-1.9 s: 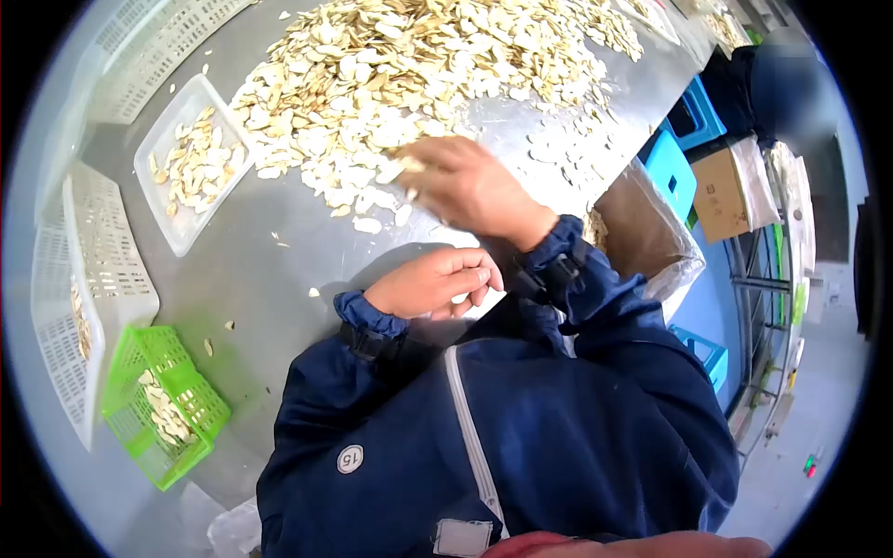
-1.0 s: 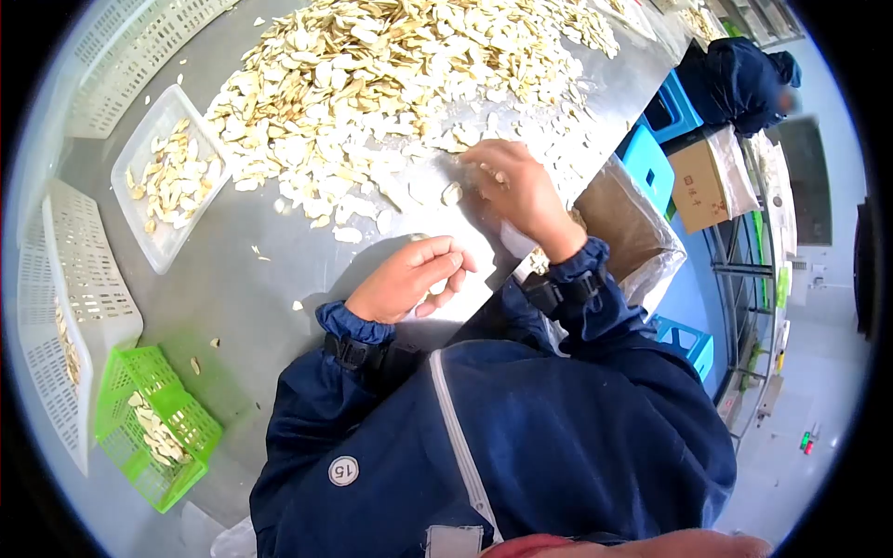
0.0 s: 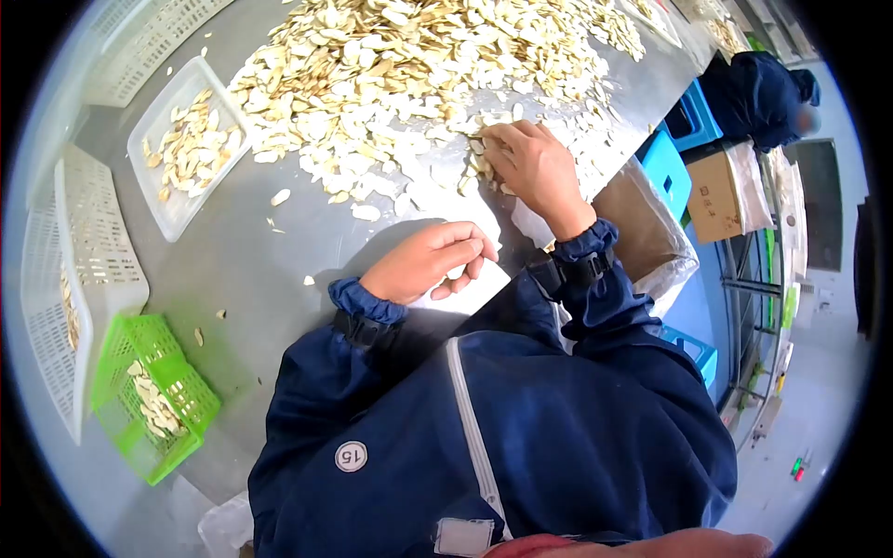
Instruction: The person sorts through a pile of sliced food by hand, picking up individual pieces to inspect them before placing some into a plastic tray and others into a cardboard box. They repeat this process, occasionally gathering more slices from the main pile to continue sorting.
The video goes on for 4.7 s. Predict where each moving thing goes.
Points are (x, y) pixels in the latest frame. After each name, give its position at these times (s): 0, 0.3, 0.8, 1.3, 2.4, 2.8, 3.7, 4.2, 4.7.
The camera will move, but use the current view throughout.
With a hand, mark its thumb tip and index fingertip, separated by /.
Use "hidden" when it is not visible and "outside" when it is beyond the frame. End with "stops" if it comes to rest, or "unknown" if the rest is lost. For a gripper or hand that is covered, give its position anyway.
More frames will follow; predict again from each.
handful of pale slices: (455, 272) (455, 260) (445, 271) (452, 276) (445, 246) (441, 261) (444, 231) (442, 223) (434, 235)
left hand: (478, 243)/(491, 260) (471, 223)/(488, 250) (471, 239)/(470, 269) (478, 243)/(475, 272) (446, 196)/(478, 223) (467, 227)/(479, 235) (458, 205)/(470, 205) (468, 214)/(467, 222) (439, 193)/(455, 209)
right hand: (496, 147)/(493, 133) (488, 144)/(488, 138) (396, 158)/(378, 139) (514, 144)/(497, 120) (508, 174)/(498, 161) (499, 148)/(489, 130) (478, 222)/(457, 187) (481, 217)/(470, 200) (520, 151)/(510, 139)

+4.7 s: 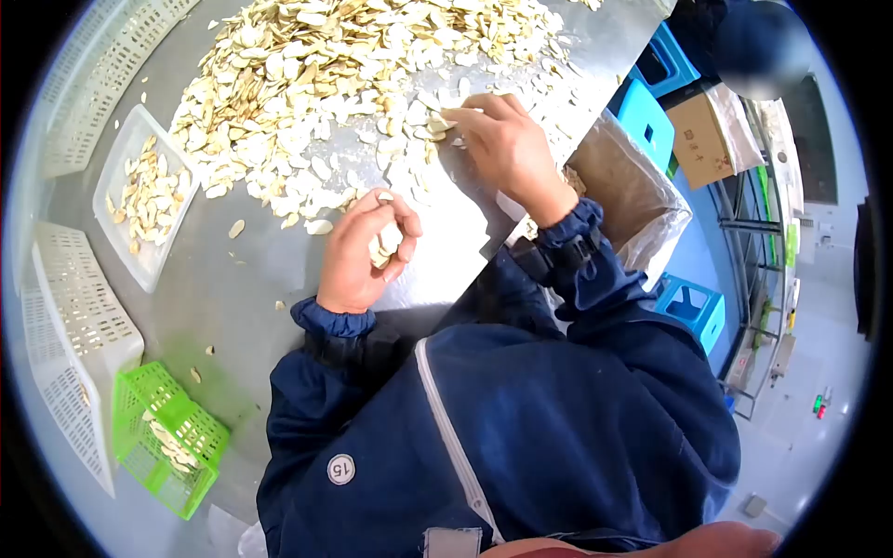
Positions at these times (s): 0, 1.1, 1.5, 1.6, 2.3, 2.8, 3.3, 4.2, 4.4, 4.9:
handful of pale slices: (385, 243) (386, 240) (386, 238) (387, 238) (321, 236) (333, 243) (345, 239) stops
small batch of pale slices: hidden hidden hidden hidden (411, 157) (445, 132) (468, 120) (485, 123) (484, 125) (470, 123)
left hand: (382, 198)/(403, 210) (374, 191)/(412, 203) (368, 188)/(414, 201) (365, 187)/(412, 199) (297, 197)/(314, 191) (318, 201)/(337, 196) (336, 198)/(352, 185) (340, 198)/(354, 185) (341, 197)/(355, 184) (348, 196)/(362, 188)
right hand: (468, 131)/(455, 121) (448, 136)/(448, 125) (445, 133)/(440, 115) (438, 141)/(431, 124) (453, 145)/(423, 129) (461, 178)/(452, 163) (448, 178)/(438, 153) (537, 126)/(536, 113) (531, 138)/(530, 121) (506, 132)/(504, 107)

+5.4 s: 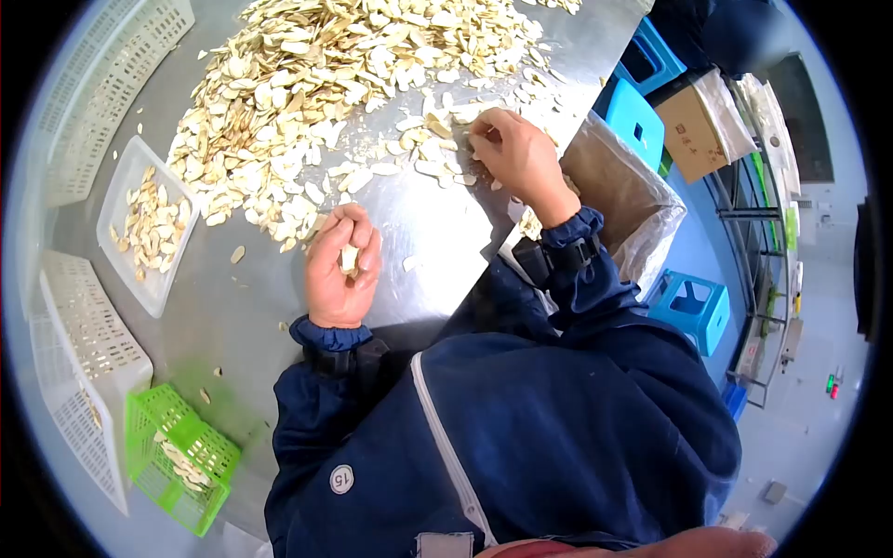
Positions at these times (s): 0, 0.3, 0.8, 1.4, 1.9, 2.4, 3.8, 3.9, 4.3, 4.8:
handful of pale slices: (349, 259) (352, 258) (360, 260) (360, 261) (413, 344) hidden (389, 286) (392, 282) (388, 277) (388, 275)
small batch of pale slices: (446, 144) (456, 142) (453, 141) (534, 225) hidden hidden hidden hidden hidden hidden
left hand: (341, 221)/(356, 213) (346, 222)/(361, 214) (360, 222)/(375, 218) (356, 222)/(374, 217) (450, 335)/(463, 345) (439, 321)/(460, 333) (407, 247)/(427, 252) (404, 245)/(425, 249) (398, 236)/(417, 241) (397, 234)/(416, 240)
right hand: (474, 139)/(478, 130) (491, 124)/(486, 115) (470, 155)/(472, 139) (516, 142)/(525, 135) (336, 291)/(292, 277) (314, 153)/(294, 145) (460, 173)/(439, 160) (471, 178)/(452, 162) (459, 162)/(438, 142) (487, 143)/(480, 110)

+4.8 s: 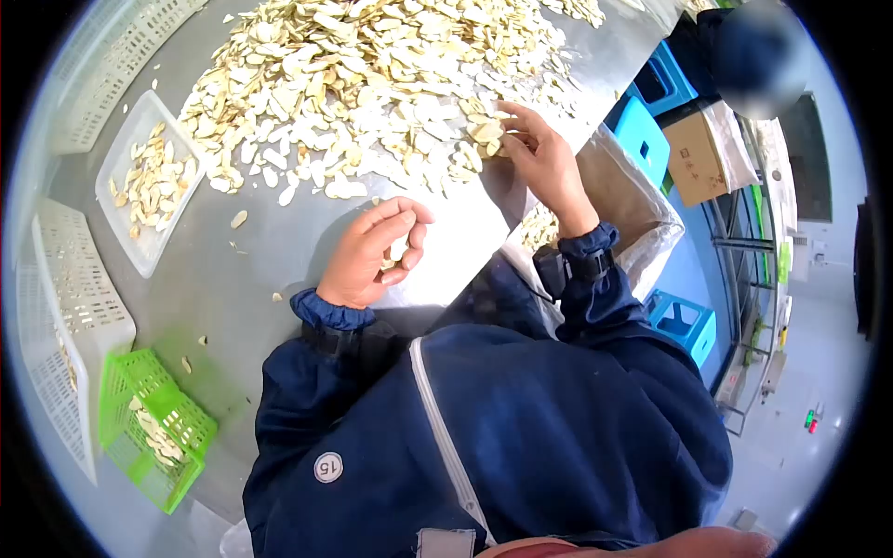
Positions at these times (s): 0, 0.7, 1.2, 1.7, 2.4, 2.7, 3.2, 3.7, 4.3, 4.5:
handful of pale slices: (395, 252) (394, 250) (395, 248) (388, 234) (385, 227) (386, 231) (384, 232) (387, 229) (393, 226) (396, 224)
pale oval slice: hidden hidden hidden (435, 131) (427, 173) hidden hidden hidden hidden hidden
pale oval slice: hidden hidden hidden hidden hidden hidden (471, 113) (431, 160) hidden hidden
left hand: (409, 212)/(427, 221) (406, 211)/(425, 218) (402, 205)/(424, 216) (365, 183)/(422, 193) (356, 175)/(416, 177) (367, 187)/(403, 195) (375, 188)/(400, 199) (368, 183)/(411, 181) (381, 192)/(416, 176) (395, 207)/(414, 180)
right hand: (504, 137)/(501, 105) (519, 144)/(516, 121) (519, 136)/(519, 118) (447, 134)/(448, 125) (450, 161)/(445, 146) (440, 116)/(440, 106) (472, 121)/(466, 108) (447, 152)/(437, 137) (447, 147)/(449, 137) (444, 165)/(438, 150)

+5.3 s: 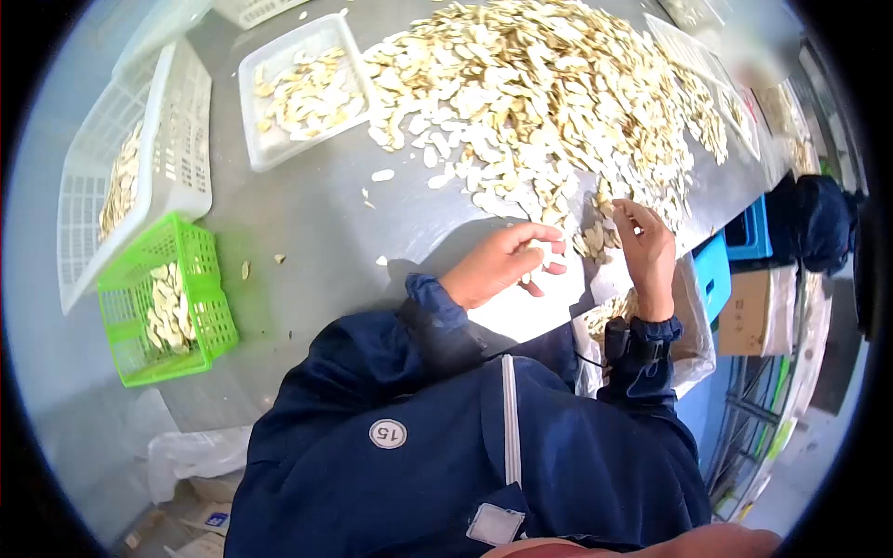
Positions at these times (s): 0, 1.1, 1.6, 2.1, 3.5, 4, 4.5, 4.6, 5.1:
handful of pale slices: (534, 258) (526, 239) (492, 229) (491, 232) (531, 260) (516, 265) (508, 256) (506, 255) (518, 253)
left hand: (543, 254)/(561, 240) (533, 237)/(550, 218) (494, 199)/(509, 188) (494, 200)/(504, 192) (530, 211)/(558, 232) (525, 214)/(547, 239) (501, 191)/(540, 228) (500, 191)/(540, 225) (527, 220)/(537, 224)
right hand: (618, 214)/(620, 202) (555, 251)/(562, 218) (554, 255)/(557, 235) (546, 251)/(553, 239) (591, 242)/(591, 218) (598, 228)/(604, 202) (532, 251)/(534, 233) (522, 252)/(526, 235) (559, 243)/(559, 238)

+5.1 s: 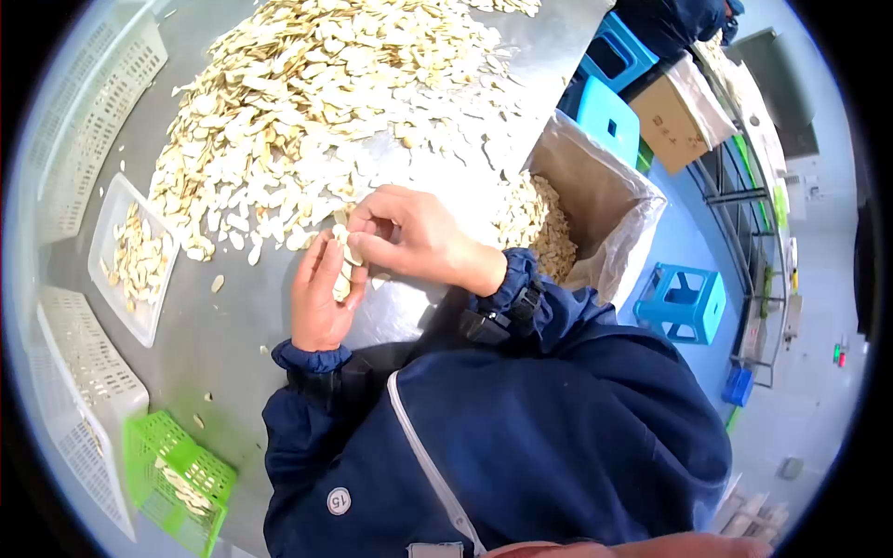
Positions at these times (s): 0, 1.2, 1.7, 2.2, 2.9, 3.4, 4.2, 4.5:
handful of pale slices: (343, 271) (307, 271) (332, 282) (349, 291) (347, 290) (347, 289) (348, 277) (347, 274)
left hand: (326, 238)/(344, 230) (272, 244)/(299, 242) (319, 243)/(343, 233) (348, 249)/(366, 250) (346, 249)/(363, 249) (344, 247)/(362, 249) (324, 238)/(366, 241) (311, 233)/(369, 231)
right hand: (358, 241)/(361, 232) (368, 232)/(355, 216) (370, 170)/(358, 155) (397, 152)/(386, 141) (428, 134)/(421, 126) (453, 144)/(451, 134) (406, 237)/(392, 220) (455, 162)/(443, 148)

